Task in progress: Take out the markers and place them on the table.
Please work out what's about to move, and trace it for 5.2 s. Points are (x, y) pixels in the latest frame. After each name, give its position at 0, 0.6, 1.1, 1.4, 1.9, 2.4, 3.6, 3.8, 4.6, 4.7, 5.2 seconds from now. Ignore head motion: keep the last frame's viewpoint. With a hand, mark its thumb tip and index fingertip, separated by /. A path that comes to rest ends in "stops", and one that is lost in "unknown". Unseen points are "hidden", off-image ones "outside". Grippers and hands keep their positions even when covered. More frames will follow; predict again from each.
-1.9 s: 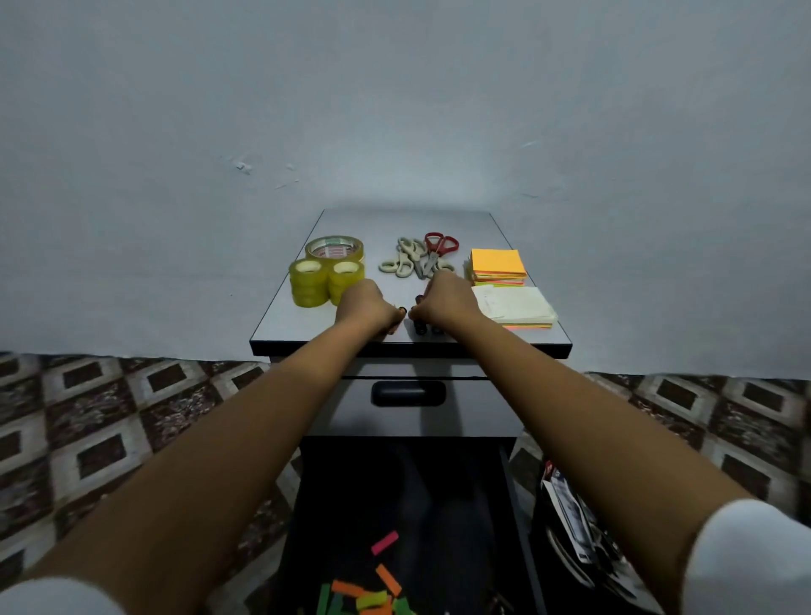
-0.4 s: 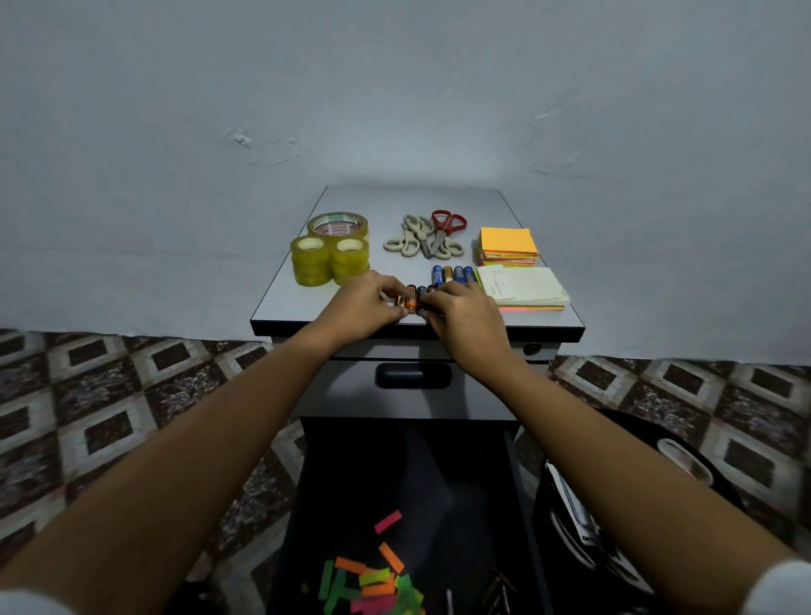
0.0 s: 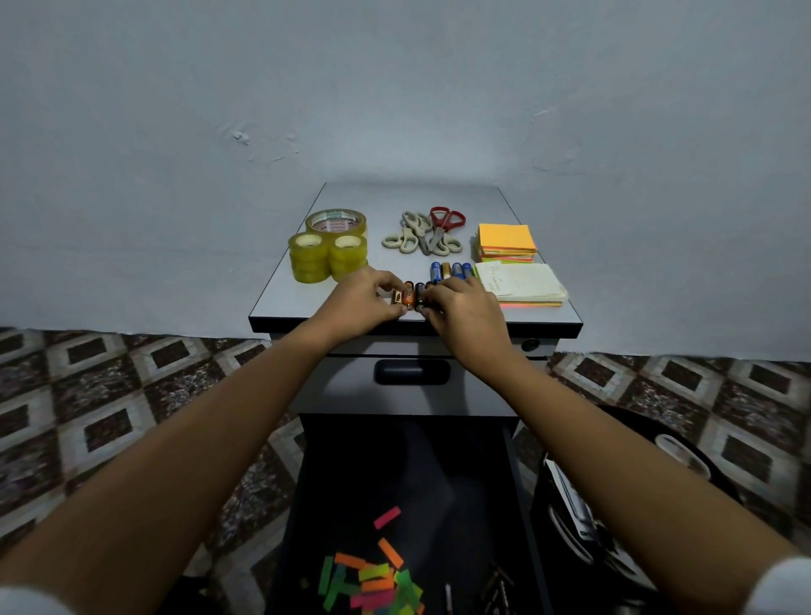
pair of gold and black batteries: hidden hidden hidden hidden hidden hidden hidden hidden (349, 534) (349, 534) (364, 519)
white battery: hidden hidden hidden hidden hidden hidden (462, 542) (465, 573) (456, 544) (455, 540) (449, 522)
left hand: (408, 307)/(408, 287) (392, 323)/(391, 300) (380, 543)/(383, 522) (365, 570)/(367, 563) (317, 612)/(322, 605) (360, 541)/(355, 533) (327, 576)/(327, 577) (324, 568)/(326, 562) (353, 548)/(349, 545) (353, 548)/(349, 546) (363, 534)/(366, 528)
right hand: (425, 304)/(426, 288) (429, 344)/(431, 319) (436, 537)/(433, 514) (434, 569)/(426, 558) (436, 549)/(429, 536) (396, 590)/(386, 582) (454, 541)/(452, 538) (456, 575)/(463, 577) (479, 571)/(476, 580) (478, 569)/(473, 579) (445, 534)/(441, 530)

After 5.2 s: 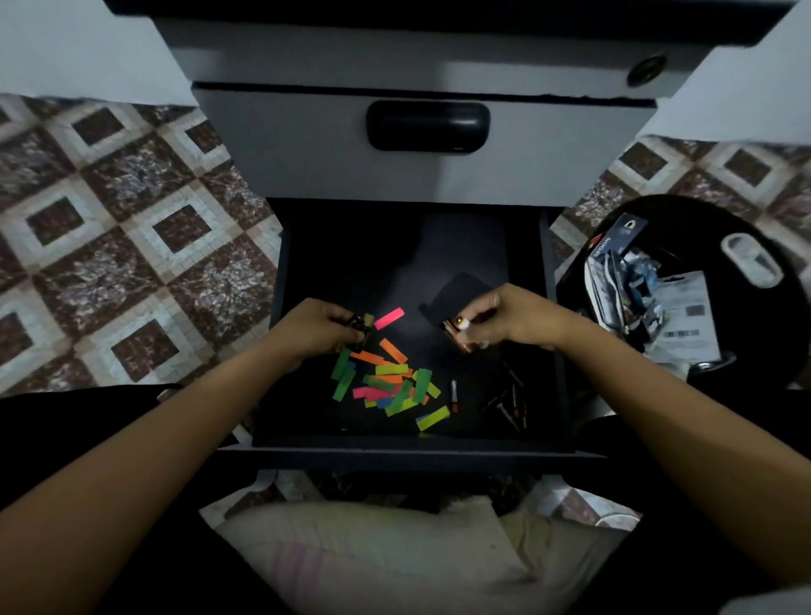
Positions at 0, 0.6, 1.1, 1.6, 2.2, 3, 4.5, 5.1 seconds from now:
pair of gold and black batteries: (362, 323) (361, 166) outside outside outside outside outside outside
white battery: (464, 328) (504, 125) outside outside outside outside outside outside
copper-orange battery: (455, 336) (482, 102) outside outside outside stops
left hand: (362, 338)/(365, 332) (373, 172)/(374, 168) outside outside outside outside outside outside
right hand: (458, 340)/(453, 336) (471, 116)/(483, 108) outside outside outside outside outside outside

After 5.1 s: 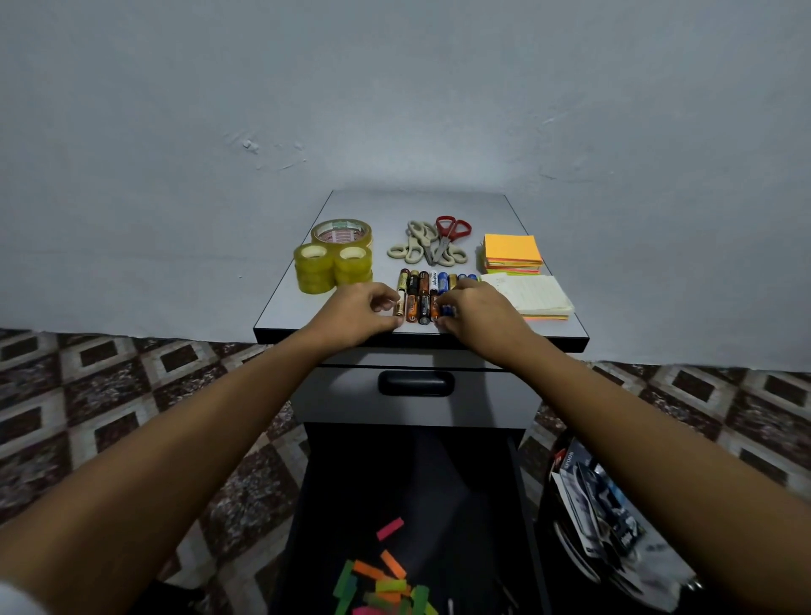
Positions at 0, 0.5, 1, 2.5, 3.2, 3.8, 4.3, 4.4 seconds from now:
bunch of thin copper-tipped batteries: hidden hidden hidden (465, 510) (480, 561) (473, 551) (473, 511) (472, 509)
bunch of thin black batteries: hidden hidden hidden hidden (469, 605) (443, 600) hidden hidden
left hand: (402, 318)/(399, 293) (401, 319)/(397, 293) (405, 384)/(409, 355) (462, 602)/(460, 596) (472, 612)/(462, 613) (445, 604)/(449, 595) outside outside
right hand: (438, 315)/(440, 301) (439, 319)/(440, 302) (436, 363)/(433, 335) (468, 517)/(465, 510) (478, 555)/(487, 554) (475, 546)/(481, 534) (471, 511)/(466, 510) (468, 511)/(464, 508)

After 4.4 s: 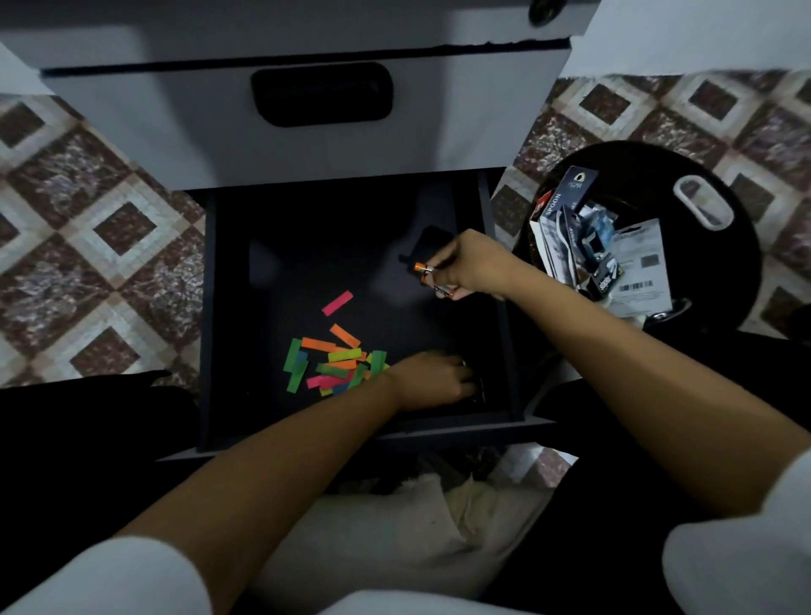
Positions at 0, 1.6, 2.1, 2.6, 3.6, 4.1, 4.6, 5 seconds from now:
bunch of thin copper-tipped batteries: (431, 275) outside outside outside outside stops
left hand: (440, 392)/(424, 401) outside outside outside outside outside outside outside
right hand: (425, 278)/(421, 275) outside outside outside outside outside outside outside

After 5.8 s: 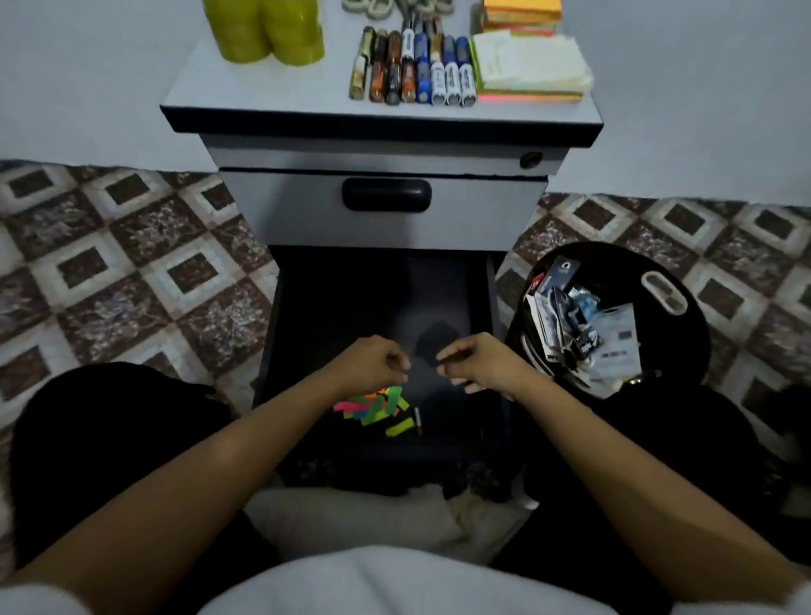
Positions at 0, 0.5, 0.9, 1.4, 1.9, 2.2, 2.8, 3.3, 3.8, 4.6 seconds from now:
thin silver battery with orange tip: (418, 420) (412, 410) (408, 403) (380, 385) (381, 369) (387, 313) (401, 30) outside (388, 12) (398, 28)
thin black battery with copper tip: hidden hidden hidden hidden (446, 398) (442, 326) (492, 4) outside (457, 15) (450, 37)
left hand: (404, 376)/(407, 368) (414, 415)/(421, 415) (407, 398)/(408, 396) (378, 385)/(382, 383) (380, 370)/(383, 369) (388, 309)/(389, 308) (406, 21)/(401, 21) outside outside (397, 13)/(390, 2)
right hand: (436, 369)/(435, 363) (445, 378)/(436, 373) (461, 402)/(450, 405) (471, 415)/(467, 411) (452, 392)/(443, 394) (445, 326)/(435, 322) (491, 13)/(501, 1) outside (454, 2)/outside (454, 19)/outside

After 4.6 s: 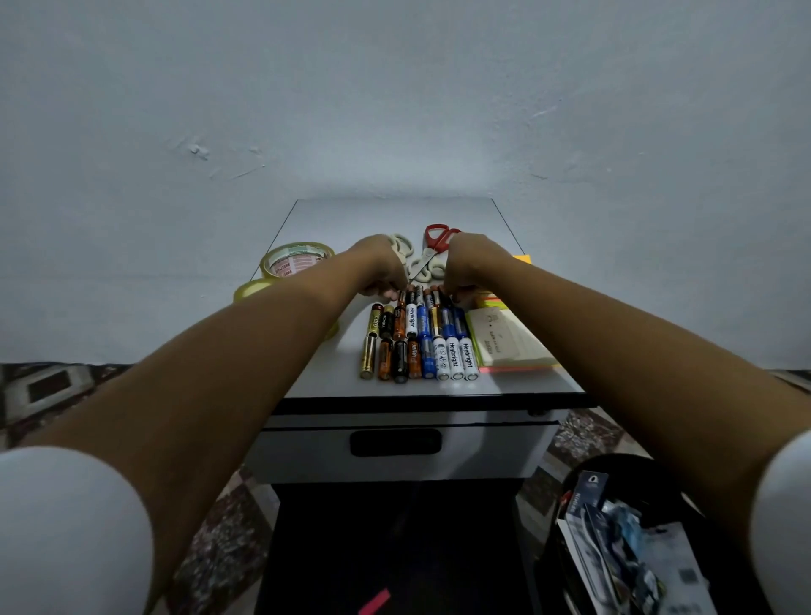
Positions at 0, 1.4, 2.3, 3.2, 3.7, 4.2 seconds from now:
thin silver battery with orange tip: (402, 298) (389, 312) hidden hidden hidden hidden
left hand: (400, 288)/(394, 283) outside/(371, 587) outside outside outside outside
right hand: (449, 290)/(452, 273) outside/(420, 611) outside outside outside outside/(427, 604)

